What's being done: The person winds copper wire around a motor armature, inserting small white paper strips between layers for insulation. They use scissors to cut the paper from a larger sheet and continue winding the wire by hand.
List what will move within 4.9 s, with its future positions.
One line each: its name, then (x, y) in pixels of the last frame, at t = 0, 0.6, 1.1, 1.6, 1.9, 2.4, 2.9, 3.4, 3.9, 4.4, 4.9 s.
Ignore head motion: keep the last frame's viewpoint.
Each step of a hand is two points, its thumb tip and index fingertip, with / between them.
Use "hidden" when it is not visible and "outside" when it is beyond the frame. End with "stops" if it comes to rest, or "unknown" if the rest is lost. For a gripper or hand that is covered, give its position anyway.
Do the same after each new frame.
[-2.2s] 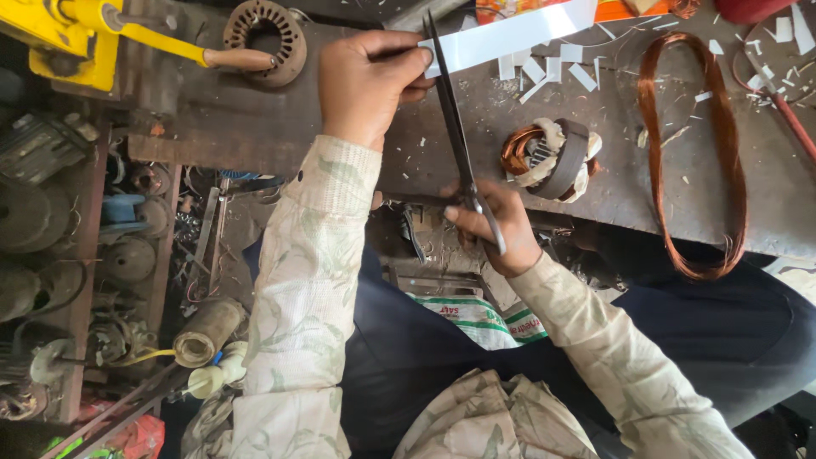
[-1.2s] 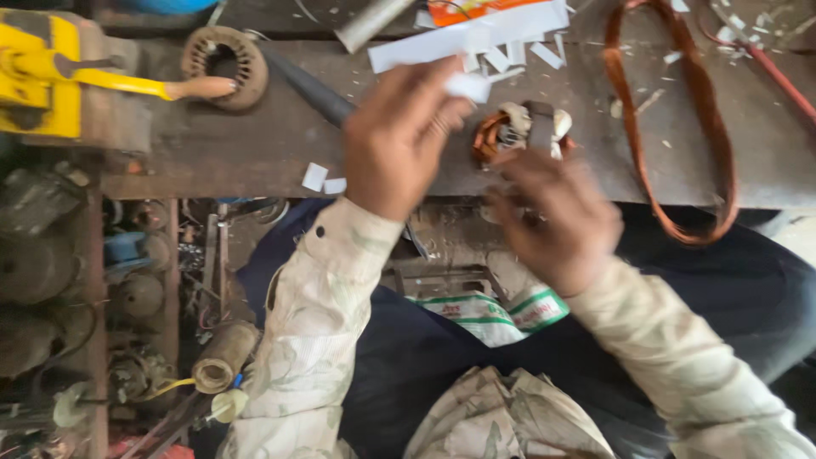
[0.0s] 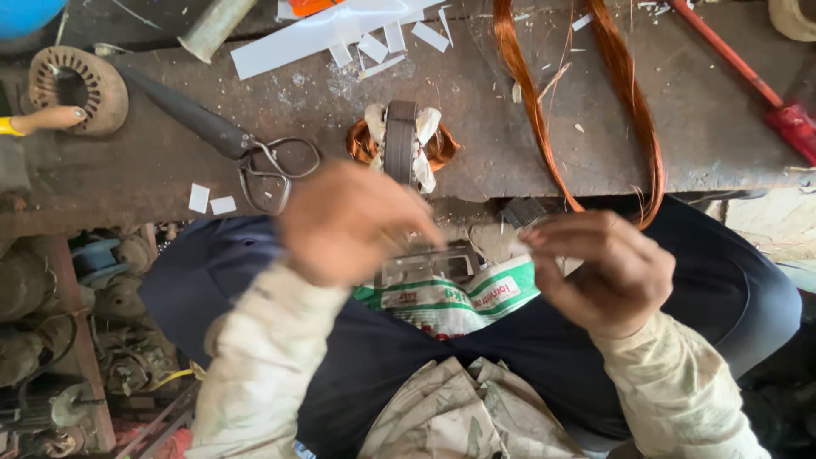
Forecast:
small white paper piece: (522, 242) (504, 107) (448, 103) (448, 93) (447, 88) (496, 63) hidden hidden hidden (479, 68) hidden
motor stator with copper windings and white wrapping: (402, 144) (404, 127) (398, 104) (391, 99) (385, 92) (391, 89) (395, 90) (397, 83) (396, 85) (396, 84) (400, 77)
left hand: (435, 225)/(422, 213) (393, 98)/(406, 54) (387, 77)/(424, 55) (392, 79)/(426, 52) (392, 73)/(425, 47) (391, 72)/(426, 46) (397, 78)/(436, 44) (397, 67)/(434, 36) (401, 67)/(435, 40) (396, 70)/(433, 35) (407, 63)/(439, 28)
right hand: (535, 243)/(543, 239) (526, 119)/(533, 109) (462, 113)/(466, 98) (450, 110)/(454, 96) (459, 98)/(465, 85) (514, 69)/(519, 56) (453, 104)/(460, 94) (452, 109)/(464, 91) (449, 105)/(453, 88) (487, 65)/(493, 49) (441, 74)/(467, 65)

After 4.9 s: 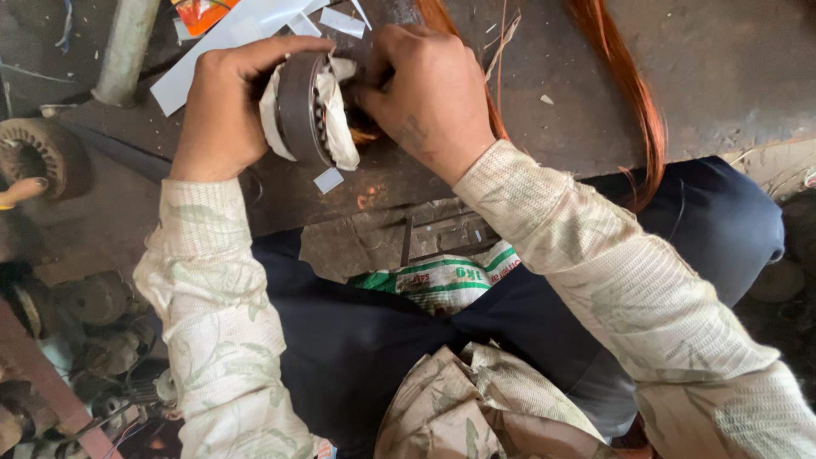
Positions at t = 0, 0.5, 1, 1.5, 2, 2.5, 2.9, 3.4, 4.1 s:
motor stator with copper windings and white wrapping: (310, 108) (315, 110) (317, 106) (324, 190) (308, 186) (306, 172) (304, 175) (310, 163) (315, 175)
left hand: (313, 91)/(327, 47) (307, 101)/(321, 42) (305, 89)/(320, 34) (309, 177)/(315, 136) (305, 151)/(295, 137) (292, 149)/(293, 123) (278, 154)/(276, 129) (281, 198)/(276, 188) (277, 204)/(286, 198)
right hand: (358, 88)/(383, 70) (364, 81)/(379, 60) (359, 77)/(376, 55) (380, 171)/(394, 153) (374, 223)/(367, 204) (358, 195)/(360, 144) (381, 193)/(404, 151) (372, 184)/(366, 172) (384, 185)/(373, 173)

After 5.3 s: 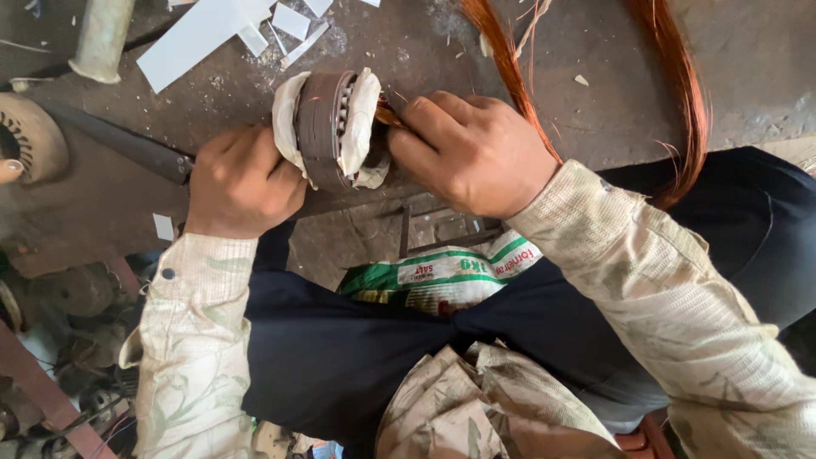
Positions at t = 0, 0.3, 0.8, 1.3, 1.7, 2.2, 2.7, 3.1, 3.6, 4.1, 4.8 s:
motor stator with copper windings and white wrapping: (328, 129) (327, 125) (326, 126) (334, 145) (339, 143) (326, 129) (331, 132) (339, 117) stops
left hand: (295, 168)/(284, 165) (293, 163)/(291, 162) (300, 174)/(300, 172) (316, 213)/(273, 169) (365, 207)/(341, 168) (354, 197)/(340, 168) (354, 201)/(343, 174) (370, 188)/(336, 176) (310, 176)/(303, 152) (304, 153)/(299, 137) (323, 158)/(311, 134)
right hand: (413, 153)/(408, 136) (425, 153)/(398, 118) (422, 146)/(391, 120) (409, 176)/(410, 161) (414, 168)/(426, 148) (389, 158)/(402, 141) (403, 147)/(407, 133) (418, 150)/(411, 124) (413, 139)/(408, 118) (396, 144)/(409, 134) (384, 141)/(381, 110)

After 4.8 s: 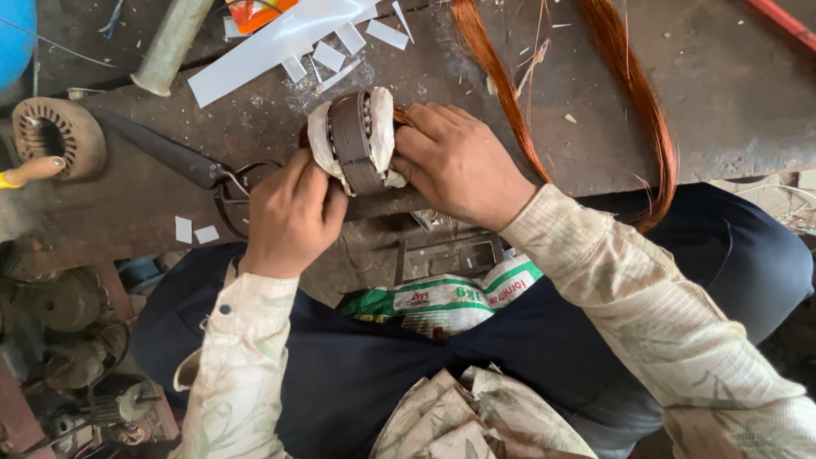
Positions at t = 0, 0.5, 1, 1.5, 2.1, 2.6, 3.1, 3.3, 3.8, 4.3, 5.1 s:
left hand: (337, 181)/(328, 158) (328, 188)/(327, 182) (322, 180)/(317, 176) (317, 172)/(321, 158) (316, 169)/(325, 150) (316, 162)/(321, 144) (317, 158)/(320, 135) (319, 154)/(322, 139) (314, 155)/(319, 136) (319, 148)/(320, 144) (323, 145)/(330, 136)
right hand: (397, 166)/(396, 138) (408, 167)/(409, 154) (417, 167)/(407, 146) (424, 181)/(410, 158) (417, 193)/(407, 173) (435, 193)/(411, 164) (396, 176)/(421, 144) (396, 157)/(415, 142) (404, 150)/(407, 125) (410, 147)/(421, 123) (412, 150)/(418, 128)

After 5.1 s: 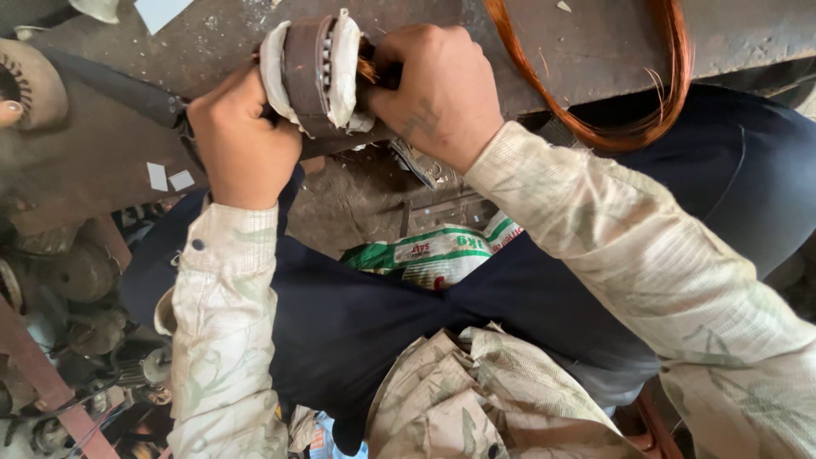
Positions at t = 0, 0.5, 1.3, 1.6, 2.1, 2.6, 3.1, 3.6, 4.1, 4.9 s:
left hand: (283, 92)/(287, 80) (351, 165)/(321, 117) (356, 145)/(321, 118) (347, 141)/(325, 138) (339, 137)/(303, 122) (341, 132)/(312, 110) (348, 146)/(325, 125) (346, 147)/(317, 120) stops
right hand: (381, 91)/(385, 66) (390, 93)/(395, 67) (386, 88)/(396, 61) (392, 81)/(395, 50) (393, 81)/(383, 60) (392, 81)/(395, 42) (385, 85)/(387, 57) (396, 84)/(392, 66) (382, 87)/(392, 59) (383, 101)/(384, 66)

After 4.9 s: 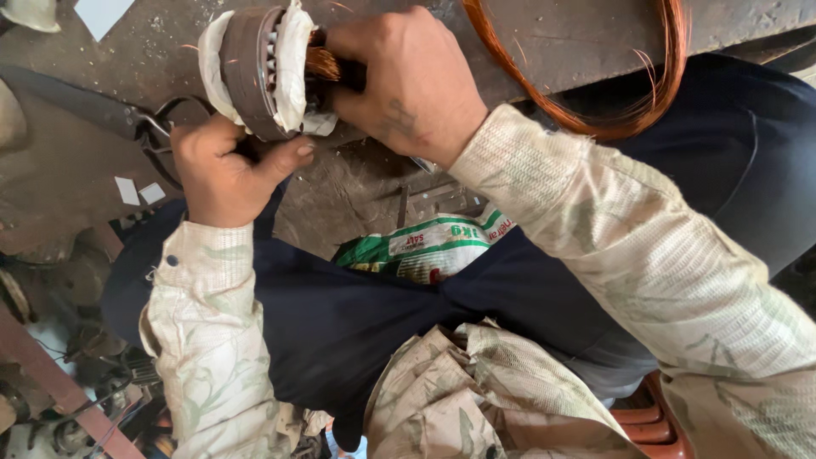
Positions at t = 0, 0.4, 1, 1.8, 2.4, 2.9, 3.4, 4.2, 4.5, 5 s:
motor stator with copper windings and white wrapping: (258, 71) (259, 70) (269, 75) (267, 73) (267, 73) (264, 73) (276, 72) stops
left hand: (311, 143)/(277, 125) (313, 136)/(273, 123) (319, 138)/(277, 105) (314, 140)/(287, 124) (311, 138)/(279, 114) (312, 144)/(287, 129) (318, 137)/(280, 124) (313, 138)/(270, 103) (314, 138)/(271, 104) (315, 133)/(273, 95)
right hand: (343, 95)/(340, 56) (347, 94)/(333, 56) (356, 98)/(370, 80) (357, 92)/(355, 68) (349, 91)/(347, 63) (344, 90)/(345, 65) (355, 92)/(352, 72) (354, 116)/(346, 97) (363, 102)/(355, 90) (369, 100)/(364, 93)

